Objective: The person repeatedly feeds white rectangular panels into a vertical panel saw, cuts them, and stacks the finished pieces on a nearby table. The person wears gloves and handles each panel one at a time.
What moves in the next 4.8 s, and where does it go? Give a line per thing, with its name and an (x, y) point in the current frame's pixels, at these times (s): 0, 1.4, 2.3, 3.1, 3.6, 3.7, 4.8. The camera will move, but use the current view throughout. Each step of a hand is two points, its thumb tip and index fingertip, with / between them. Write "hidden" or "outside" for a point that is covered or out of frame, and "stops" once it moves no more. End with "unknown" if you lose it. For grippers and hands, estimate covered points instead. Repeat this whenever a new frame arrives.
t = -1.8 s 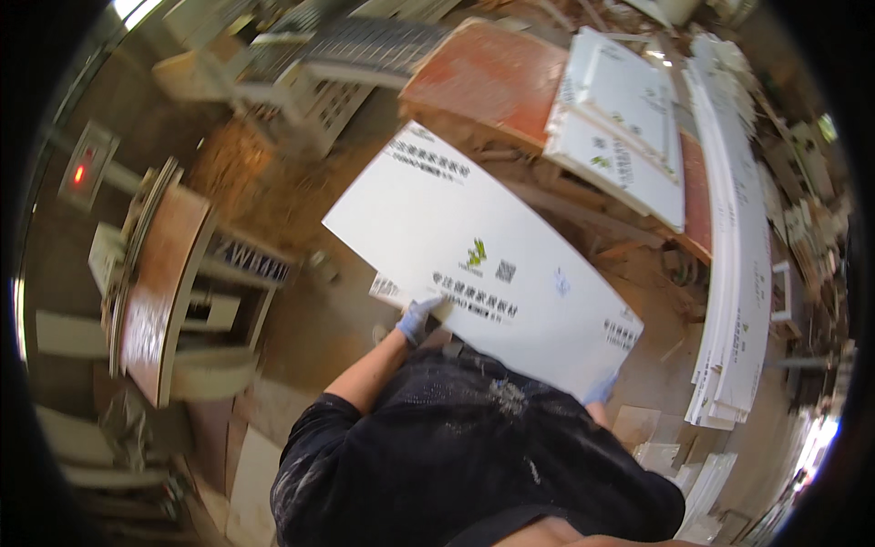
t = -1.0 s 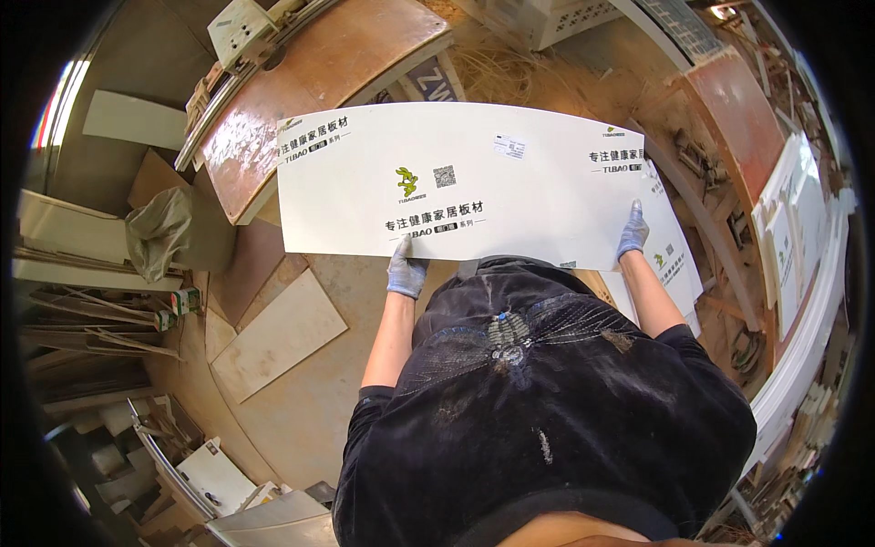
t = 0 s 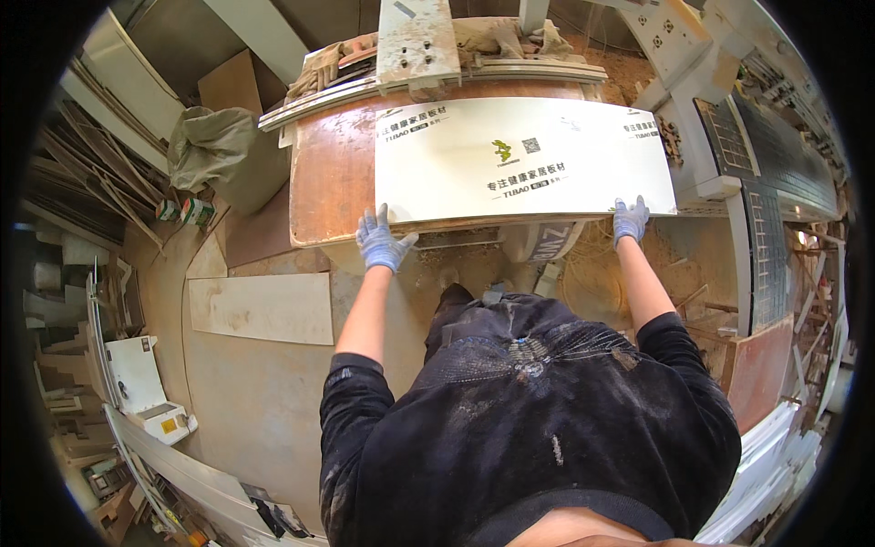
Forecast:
white printed rectangular panel: (526, 155) (538, 151) (539, 146) stops
left hand: (417, 236)/(388, 204) (429, 226)/(406, 187) (426, 224)/(405, 187) (424, 221)/(403, 184) stops
right hand: (620, 200)/(642, 197) (541, 224)/(567, 190) (542, 225)/(565, 189) (540, 224)/(562, 187) (539, 223)/(561, 187) stops

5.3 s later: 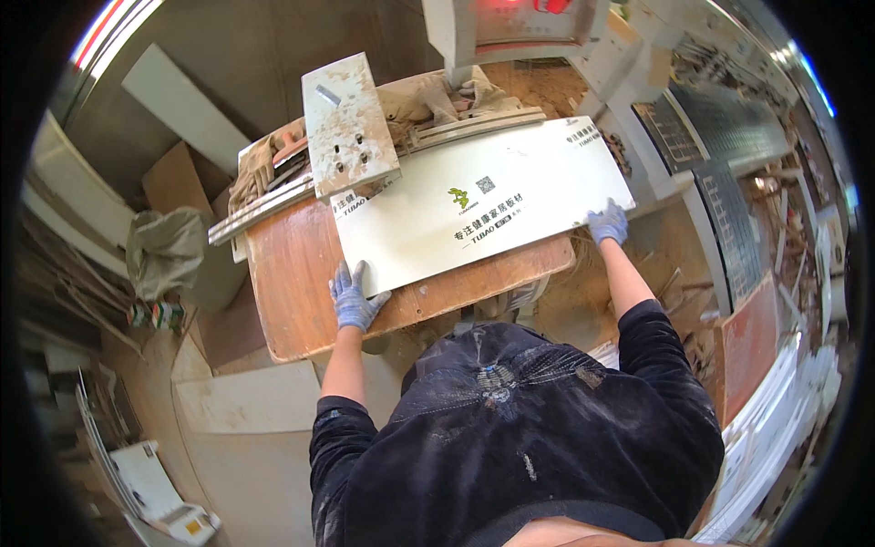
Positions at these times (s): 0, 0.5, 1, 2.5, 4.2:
white printed rectangular panel: (481, 196) (471, 199) (329, 246) (302, 255) (293, 260)
left hand: (388, 295)/(360, 262) (378, 304)/(341, 291) (319, 313)/(287, 314) (375, 299)/(360, 271) (362, 303)/(346, 274)
right hand: (589, 212)/(609, 198) (607, 193)/(621, 192) (471, 264)/(482, 234) (447, 306)/(451, 268) unknown

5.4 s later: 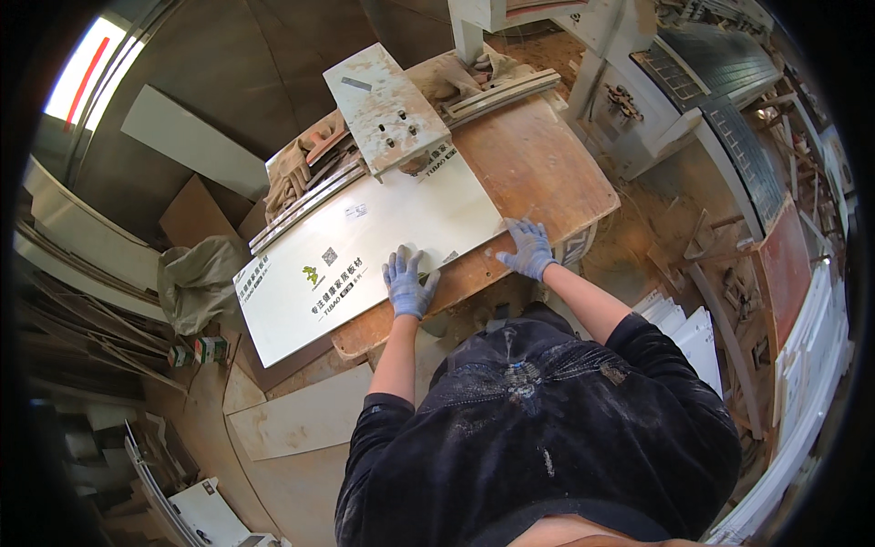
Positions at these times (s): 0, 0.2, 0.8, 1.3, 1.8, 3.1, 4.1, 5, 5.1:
white printed rectangular panel: (355, 246) (354, 249) (346, 266) (357, 275) (473, 275) (632, 378) (730, 351) stops
shorter white printed panel: hidden hidden hidden hidden hidden (812, 348) (812, 348) (829, 308) (830, 305)
white printed rectangular panel: hidden hidden hidden hidden hidden hidden (831, 284) (818, 298) (819, 298)
left hand: (437, 275)/(419, 253) (422, 294)/(405, 276) (339, 338)/(322, 343) (337, 347)/(323, 351) (412, 297)/(395, 292) (616, 272)/(597, 262) (699, 306)/(688, 288) (664, 338)/(647, 330) (666, 337)/(649, 329)
right hand: (498, 256)/(509, 219) (490, 253)/(503, 217) (488, 287)/(494, 270) (483, 288)/(482, 289) (556, 287)/(543, 284) (635, 431)/(631, 417) (783, 362)/(782, 362) (811, 364)/(810, 376) (811, 366)/(810, 374)

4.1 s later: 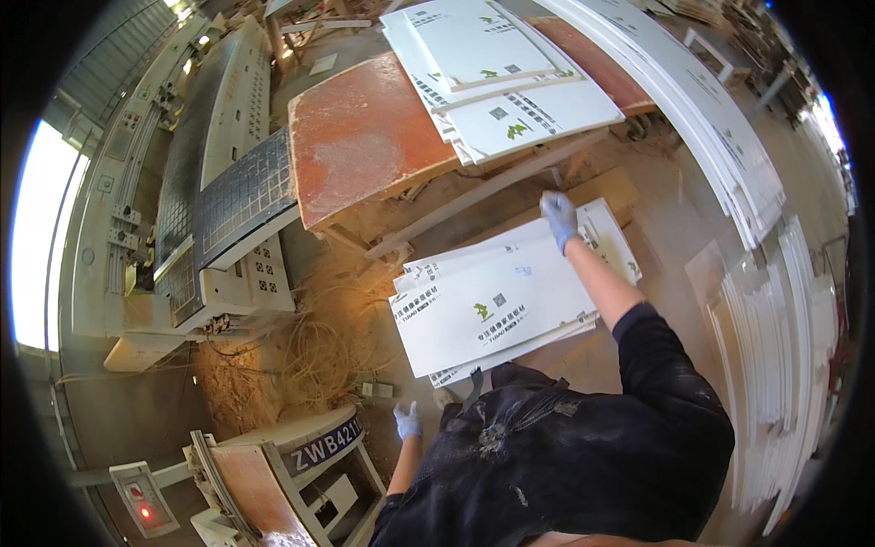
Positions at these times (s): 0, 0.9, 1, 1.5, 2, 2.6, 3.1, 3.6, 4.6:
shorter white printed panel: (479, 41) (479, 43) (472, 45) (432, 58) (440, 58) (453, 94) (482, 121) (446, 317) (307, 542)
white printed rectangular panel: (421, 66) (463, 66) (461, 68) (422, 81) (431, 82) (444, 120) (429, 123) stops
left hand: (416, 401)/(398, 401) (437, 453)/(429, 460) (436, 455)/(427, 461) (413, 170)/(407, 175) (439, 130)/(443, 139) (390, 143)/(366, 142) (412, 199)/(397, 194) (421, 426)/(414, 415) outside
right hand: (542, 202)/(542, 200) (569, 79)/(588, 76) (571, 84)/(585, 83) (524, 129)/(526, 121) (524, 130)/(529, 123) (530, 126)/(538, 120) (536, 173)/(537, 175) (538, 260)/(518, 256) (307, 481)/(311, 477)

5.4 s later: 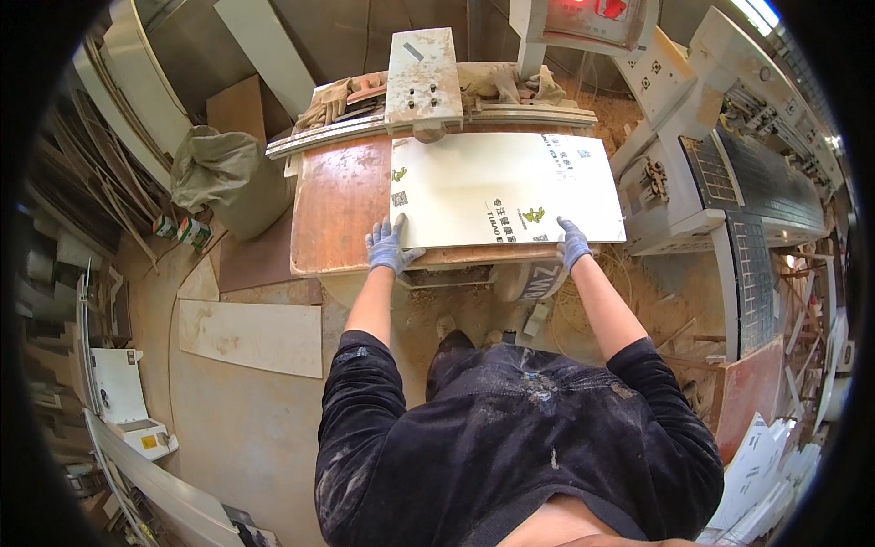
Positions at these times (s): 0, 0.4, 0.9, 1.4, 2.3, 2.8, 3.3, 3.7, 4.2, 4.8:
shorter white printed panel: (503, 186) (491, 173) (488, 173) (487, 173) (488, 176) (485, 175) (479, 173) (474, 173) stops
right hand: (558, 214)/(564, 223) (549, 201)/(552, 214) (535, 238)/(559, 220) (531, 247)/(552, 221) (522, 250)/(544, 222) (518, 249)/(540, 222) (513, 251)/(537, 224) (511, 250)/(533, 222) (507, 248)/(532, 222) (567, 226)/(591, 214)

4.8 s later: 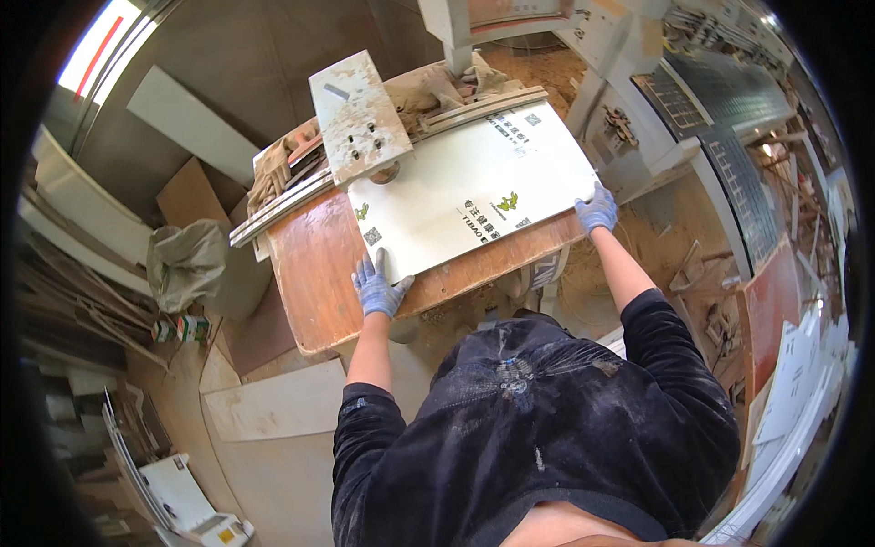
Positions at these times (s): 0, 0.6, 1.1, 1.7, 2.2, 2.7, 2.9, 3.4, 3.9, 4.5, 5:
shorter white printed panel: (472, 186) (465, 188) (368, 229) (347, 238) (349, 242) stops
left hand: (412, 279)/(379, 251) (391, 292)/(353, 280) (304, 316)/(277, 324) (288, 320)/(263, 327) (355, 287)/(321, 277) (413, 284)/(392, 257) stops
right hand: (575, 202)/(594, 183) (573, 197)/(593, 179) (488, 250)/(491, 224) (458, 257)/(452, 238) (468, 261)/(464, 232) (489, 290)/(486, 258) stops

